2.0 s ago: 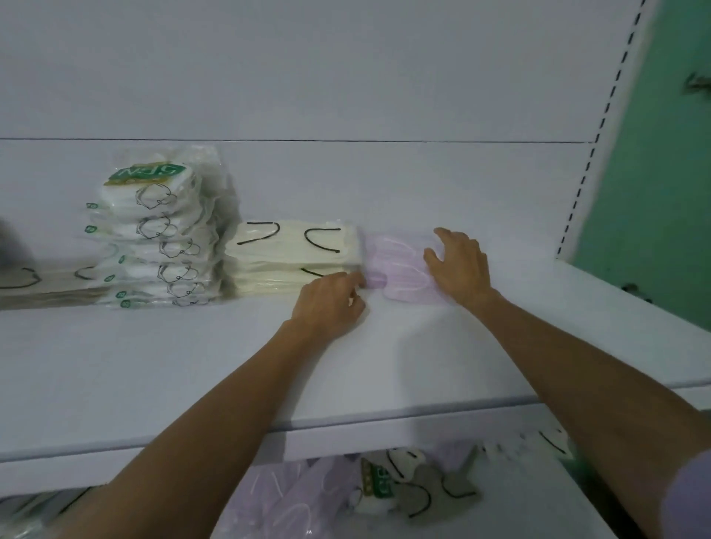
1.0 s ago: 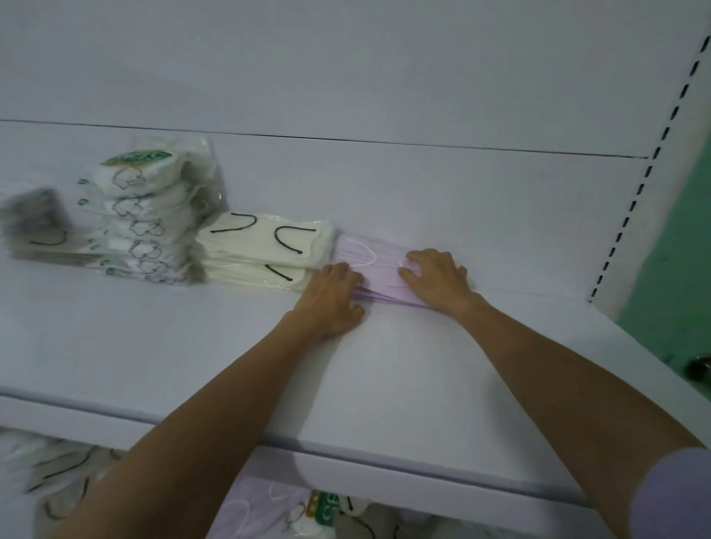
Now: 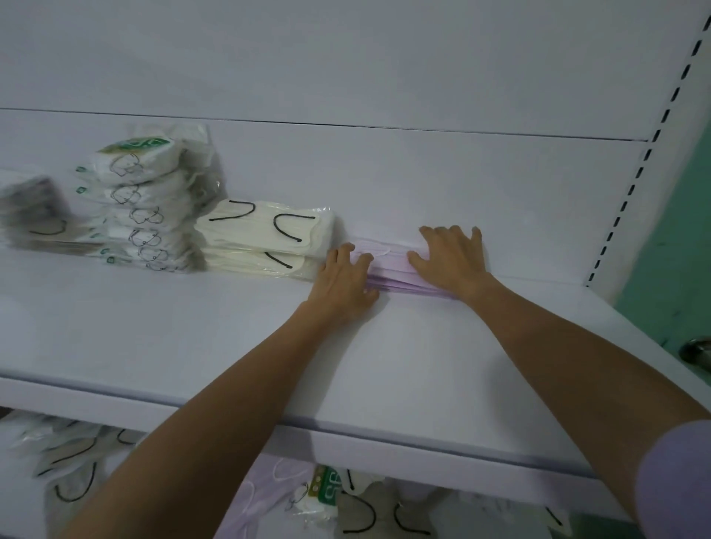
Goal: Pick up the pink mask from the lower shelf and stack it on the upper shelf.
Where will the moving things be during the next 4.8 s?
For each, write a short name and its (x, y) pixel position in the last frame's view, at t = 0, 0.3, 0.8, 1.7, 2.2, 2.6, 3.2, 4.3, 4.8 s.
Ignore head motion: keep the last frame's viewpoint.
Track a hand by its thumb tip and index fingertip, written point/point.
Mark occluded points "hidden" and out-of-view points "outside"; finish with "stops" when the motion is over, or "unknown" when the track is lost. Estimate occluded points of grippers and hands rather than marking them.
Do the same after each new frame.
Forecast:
bundle of wrapped pink masks: (261, 495) (261, 495) (261, 495) (261, 495) (261, 495) (240, 461) (231, 470) (230, 455) (235, 478)
left hand: (374, 286)/(368, 251) (343, 297)/(340, 260) (223, 441)/(241, 379) outside outside outside/(181, 498) outside/(198, 513) (207, 472)/(202, 468) (208, 493)/(205, 491)
right hand: (411, 251)/(424, 230) (403, 244)/(418, 208) (351, 383)/(386, 318) outside outside/(258, 519) (242, 521)/(257, 493) (240, 511)/(259, 483) (227, 473)/(249, 461) (231, 498)/(247, 486)

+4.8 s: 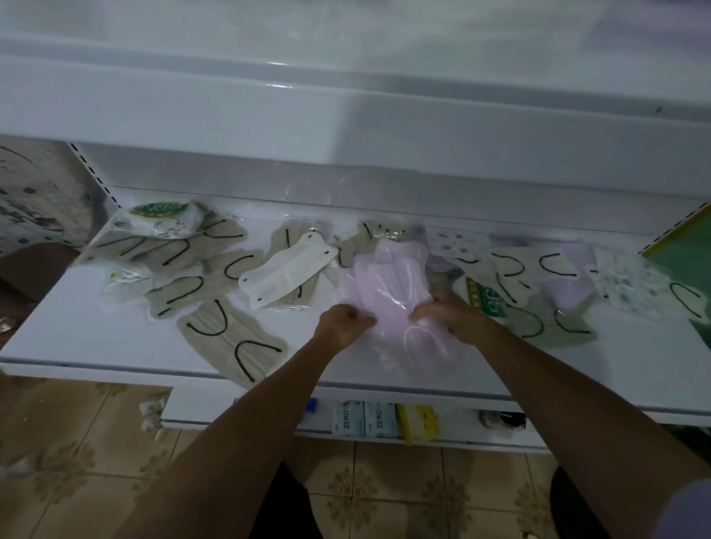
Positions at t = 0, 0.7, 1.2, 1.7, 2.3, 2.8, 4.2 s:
bundle of wrapped pink masks: (394, 300) (377, 322) (374, 332) (385, 327) (370, 323) (366, 310) outside
left hand: (376, 315)/(360, 314) (362, 327)/(311, 274) (355, 344)/(337, 299) (343, 330)/(332, 318) (335, 330)/(307, 305) (344, 334)/(307, 293) outside
right hand: (406, 317)/(412, 306) (416, 318)/(404, 294) (412, 338)/(410, 316) (437, 344)/(443, 290) (415, 335)/(425, 305) (405, 337)/(419, 301) outside

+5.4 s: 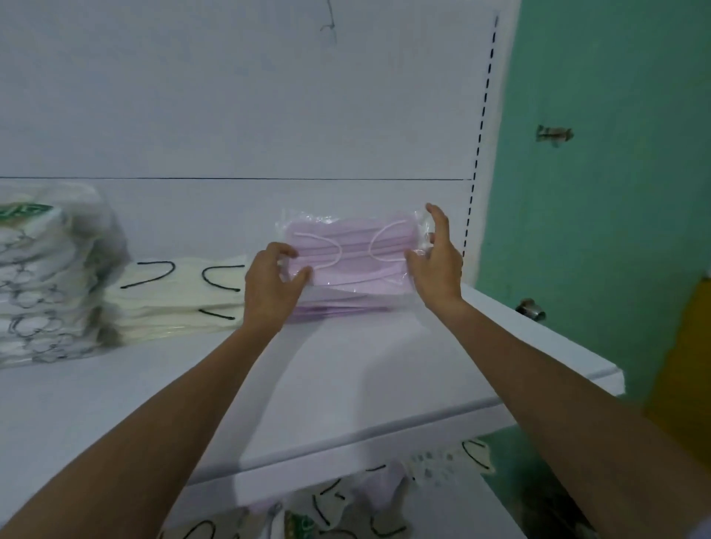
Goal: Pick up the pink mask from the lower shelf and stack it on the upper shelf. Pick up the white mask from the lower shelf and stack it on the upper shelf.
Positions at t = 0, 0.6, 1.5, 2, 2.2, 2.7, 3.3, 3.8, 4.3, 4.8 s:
bundle of wrapped pink masks: (353, 256) (323, 273) (324, 281) (315, 284) (321, 281) (335, 272) stops
left hand: (310, 269)/(295, 255) (308, 282)/(286, 257) (311, 295)/(298, 260) (302, 289)/(290, 271) (304, 287)/(292, 276) (219, 305)/(209, 314) (197, 319)/(190, 293) (183, 355)/(178, 331) (109, 491)/(87, 440) outside
right hand: (414, 251)/(426, 204) (360, 251)/(360, 251) (362, 259)/(365, 250) (345, 295)/(341, 263) (354, 286)/(350, 263) (261, 306)/(259, 267) (234, 292)/(244, 272) (217, 322)/(220, 274) (225, 404)/(210, 347) outside

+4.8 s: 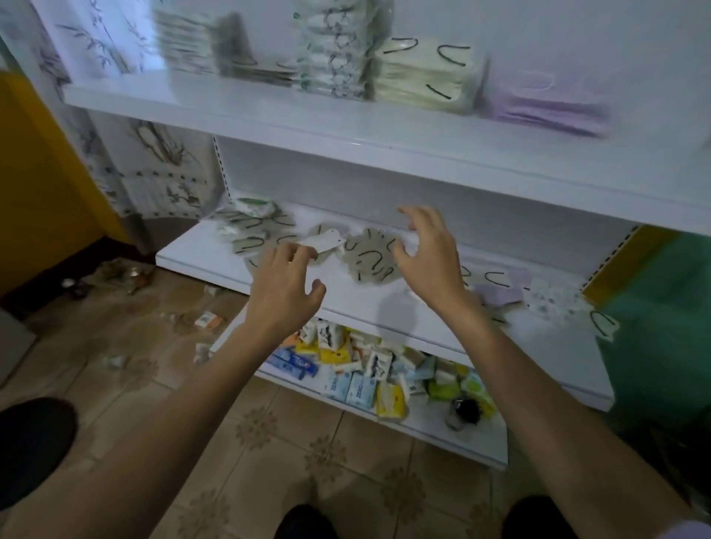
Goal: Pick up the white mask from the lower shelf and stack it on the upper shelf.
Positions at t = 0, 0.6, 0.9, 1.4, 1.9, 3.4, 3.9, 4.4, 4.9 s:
bundle of off-white masks with black loops: (276, 279) (276, 279) (276, 279) (276, 279) (276, 279) (333, 300) (354, 301) (368, 259) (370, 264)
left hand: (314, 280)/(309, 254) (245, 317)/(243, 302) (213, 297)/(214, 283) (210, 294)/(210, 281) (238, 286)/(242, 276) (296, 285)/(295, 288) (320, 288)/(315, 296) (336, 264)/(340, 266) (350, 259)/(352, 260)
right hand: (399, 241)/(398, 207) (313, 269)/(320, 243) (285, 264)/(296, 243) (274, 275)/(283, 259) (285, 290)/(295, 281) (355, 296)/(356, 300) (386, 287)/(386, 292) (397, 248)/(396, 233) (387, 266)/(386, 260)

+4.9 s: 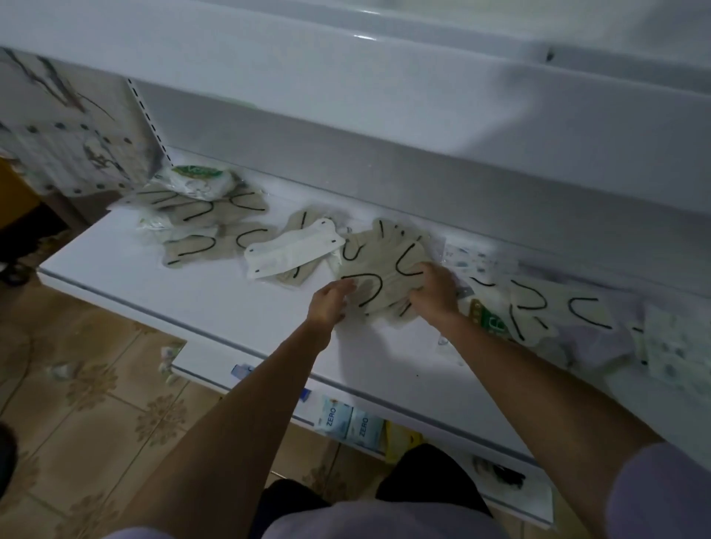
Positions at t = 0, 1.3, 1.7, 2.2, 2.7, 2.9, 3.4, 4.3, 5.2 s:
bundle of off-white masks with black loops: (383, 276) (351, 278) (324, 304) (331, 310) (328, 305) (331, 312) (337, 312) (288, 286) outside
left hand: (351, 285)/(356, 282) (320, 282)/(318, 280) (287, 313)/(258, 267) (295, 314)/(283, 290) (277, 307)/(270, 289) (274, 317)/(282, 281) (267, 318)/(272, 305) (169, 280)/(190, 275) outside
right hand: (414, 292)/(410, 276) (431, 294)/(424, 295) (374, 300)/(400, 256) (379, 324)/(394, 294) (374, 323)/(402, 270) (377, 325)/(400, 281) (394, 326)/(397, 301) (368, 303)/(384, 262) outside

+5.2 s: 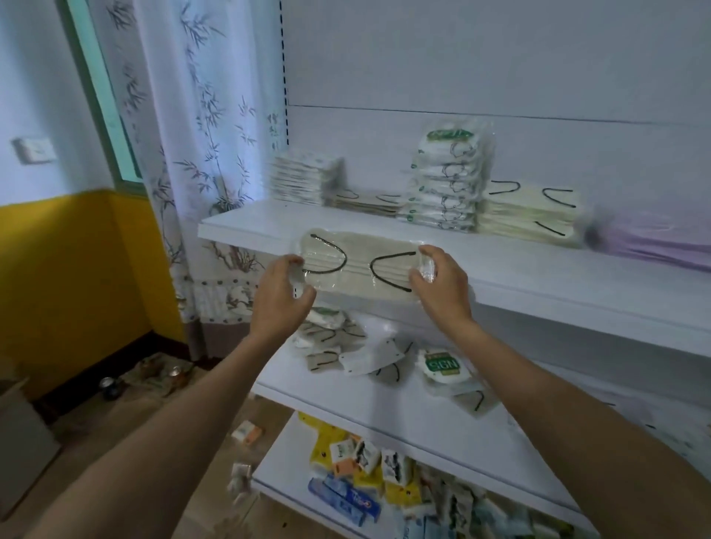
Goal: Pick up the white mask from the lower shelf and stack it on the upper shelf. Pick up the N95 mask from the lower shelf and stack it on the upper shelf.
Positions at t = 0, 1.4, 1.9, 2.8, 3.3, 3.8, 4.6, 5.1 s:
bundle of off-white masks with black loops: (361, 266) (364, 170) (364, 191) (369, 188) (369, 188) (369, 188) hidden hidden
white N95 mask pack with green label: (444, 367) (444, 367) (444, 367) (444, 367) (444, 367) (444, 367) (441, 365) (439, 388)
left hand: (311, 284)/(300, 257) (338, 172)/(340, 164) (339, 187)/(338, 185) (366, 221)/(380, 215) (485, 321)/(507, 323) (442, 397)/(449, 388) (432, 395)/(428, 377) (408, 388)/(406, 374)
right hand: (413, 269)/(419, 246) (393, 174)/(405, 175) (387, 189)/(399, 182) (415, 245)/(418, 215) (576, 331)/(595, 305) (553, 426)/(573, 407) (445, 386)/(443, 369) (432, 385)/(438, 370)

